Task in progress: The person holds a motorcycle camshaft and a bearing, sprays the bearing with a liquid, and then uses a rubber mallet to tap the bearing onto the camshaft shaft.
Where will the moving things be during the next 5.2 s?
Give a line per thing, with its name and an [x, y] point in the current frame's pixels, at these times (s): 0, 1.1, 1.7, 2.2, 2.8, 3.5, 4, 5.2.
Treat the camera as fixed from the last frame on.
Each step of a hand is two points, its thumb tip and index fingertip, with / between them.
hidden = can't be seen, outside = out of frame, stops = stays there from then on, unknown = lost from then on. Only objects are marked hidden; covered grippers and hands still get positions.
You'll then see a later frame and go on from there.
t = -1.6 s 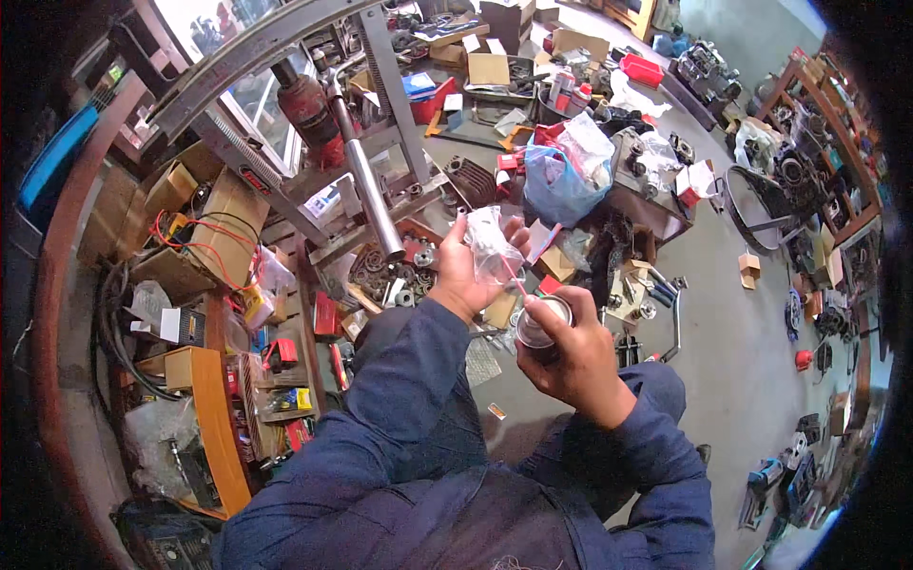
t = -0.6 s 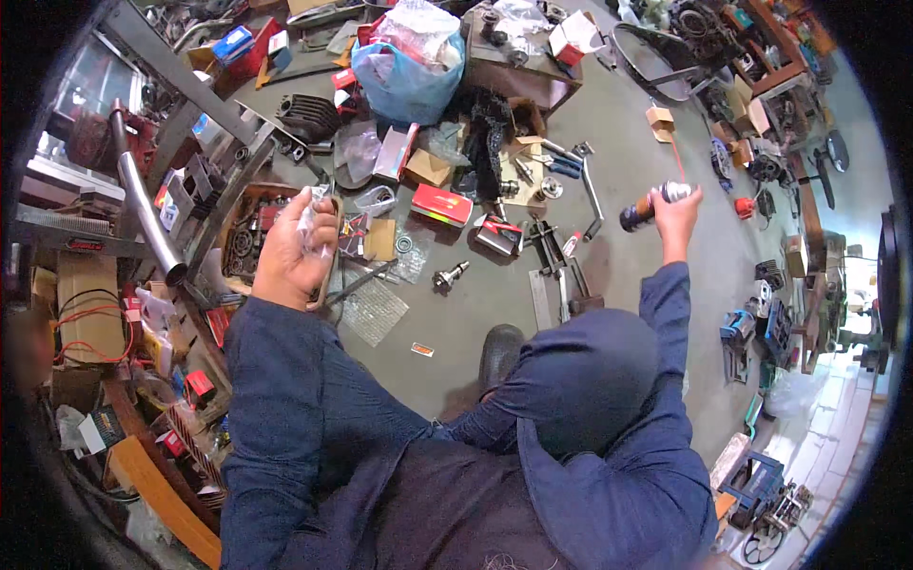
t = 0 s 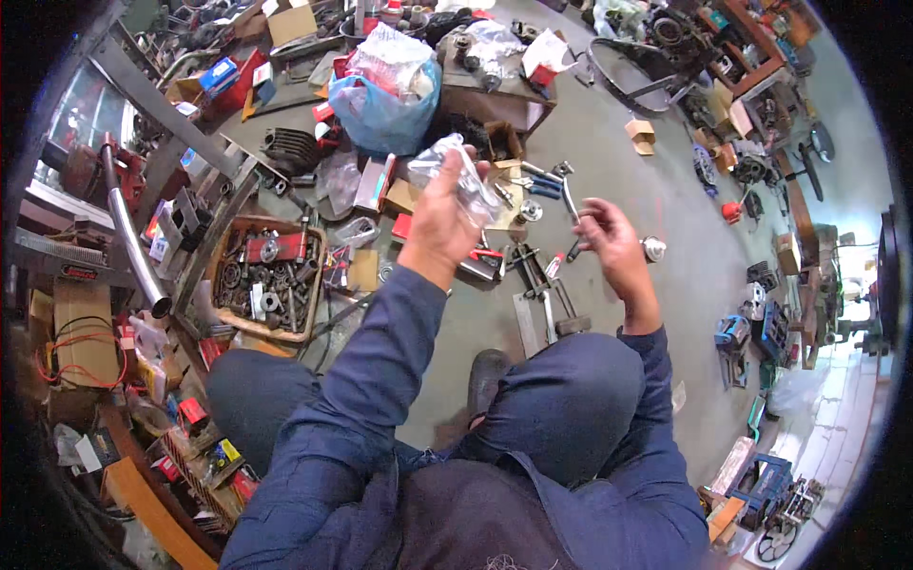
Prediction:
steel motorcycle camshaft: [456, 178] [439, 181] [455, 173] [443, 172] [479, 190] [477, 193] [431, 144] [529, 279]
small clear plastic bag: [459, 180] [435, 170] [456, 150] [459, 154] [489, 181] [488, 185] [450, 142] [534, 278]
left hand: [443, 150]/[464, 150] [452, 220]/[459, 158] [470, 204]/[474, 158] [459, 195]/[428, 145] [505, 208]/[492, 156] [489, 208]/[484, 152] [438, 142]/[438, 126] [500, 242]/[518, 264]
right hand: [586, 220]/[597, 205] [514, 162]/[534, 109] [530, 138]/[525, 150] [528, 136]/[516, 142] [528, 149]/[514, 143] [530, 148]/[519, 140] [523, 146]/[508, 134] [546, 260]/[550, 273]

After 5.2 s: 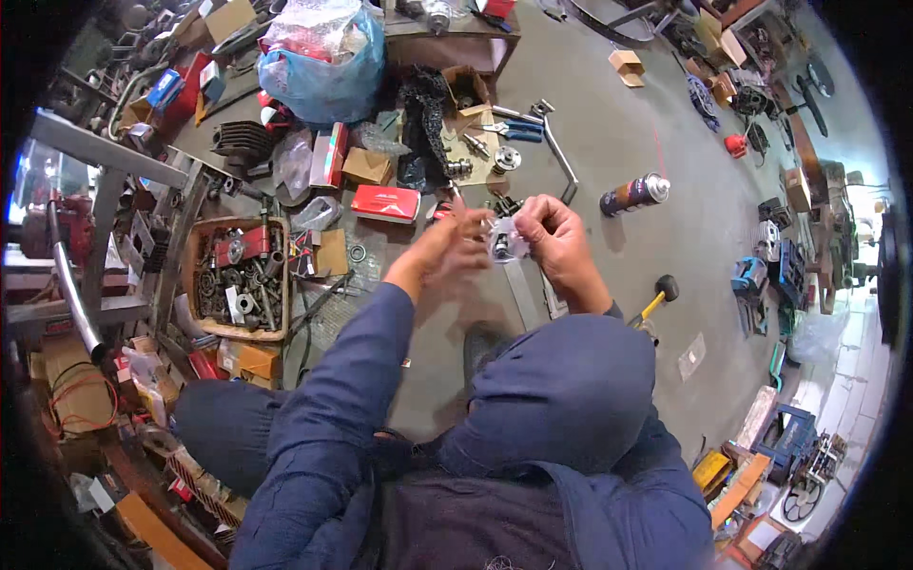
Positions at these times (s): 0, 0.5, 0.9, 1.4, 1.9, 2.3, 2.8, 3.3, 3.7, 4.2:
steel motorcycle camshaft: [504, 241] [499, 211] [498, 205] [495, 205] [510, 214] [541, 182] [558, 179] [422, 102] [89, 78] hidden
small clear plastic bag: [506, 239] [506, 209] [504, 204] [499, 205] [443, 208] [467, 252] [458, 259] stops
left hand: [468, 200]/[495, 222] [455, 182]/[483, 187] [454, 179]/[481, 169] [455, 179]/[473, 164] [430, 189]/[442, 187] [444, 241]/[449, 233] [467, 214]/[458, 199] [380, 119]/[423, 83] [79, 118]/[83, 88] unknown
right hand: [521, 215]/[529, 229] [514, 227]/[522, 211] [509, 228]/[526, 205] [515, 230]/[528, 205] [527, 245]/[538, 216] [547, 208]/[560, 183] [571, 207]/[588, 169] [466, 79]/[439, 30] [104, 104]/[136, 67] unknown

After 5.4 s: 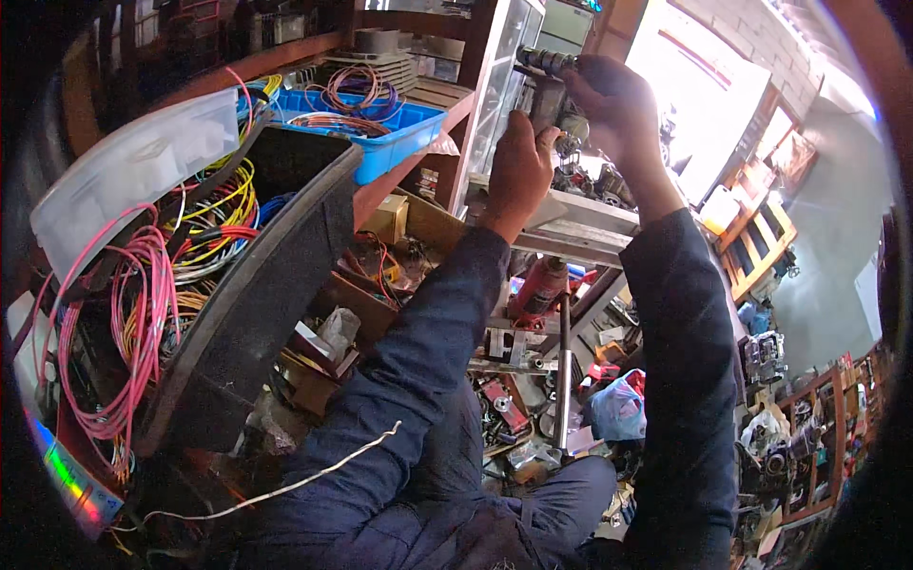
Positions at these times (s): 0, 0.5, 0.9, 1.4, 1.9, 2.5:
steel motorcycle camshaft: [552, 64] [556, 65] [550, 59] [635, 290] [600, 458] [545, 473]
left hand: [555, 130]/[528, 125] [560, 131]/[516, 103] [557, 107]/[500, 63] [597, 333]/[603, 294] [608, 452]/[602, 453] [550, 483]/[544, 468]
right hand: [568, 71]/[575, 64] [574, 80]/[572, 69] [572, 77]/[573, 59] [635, 333]/[659, 313] [599, 516]/[624, 510] [567, 543]/[579, 546]

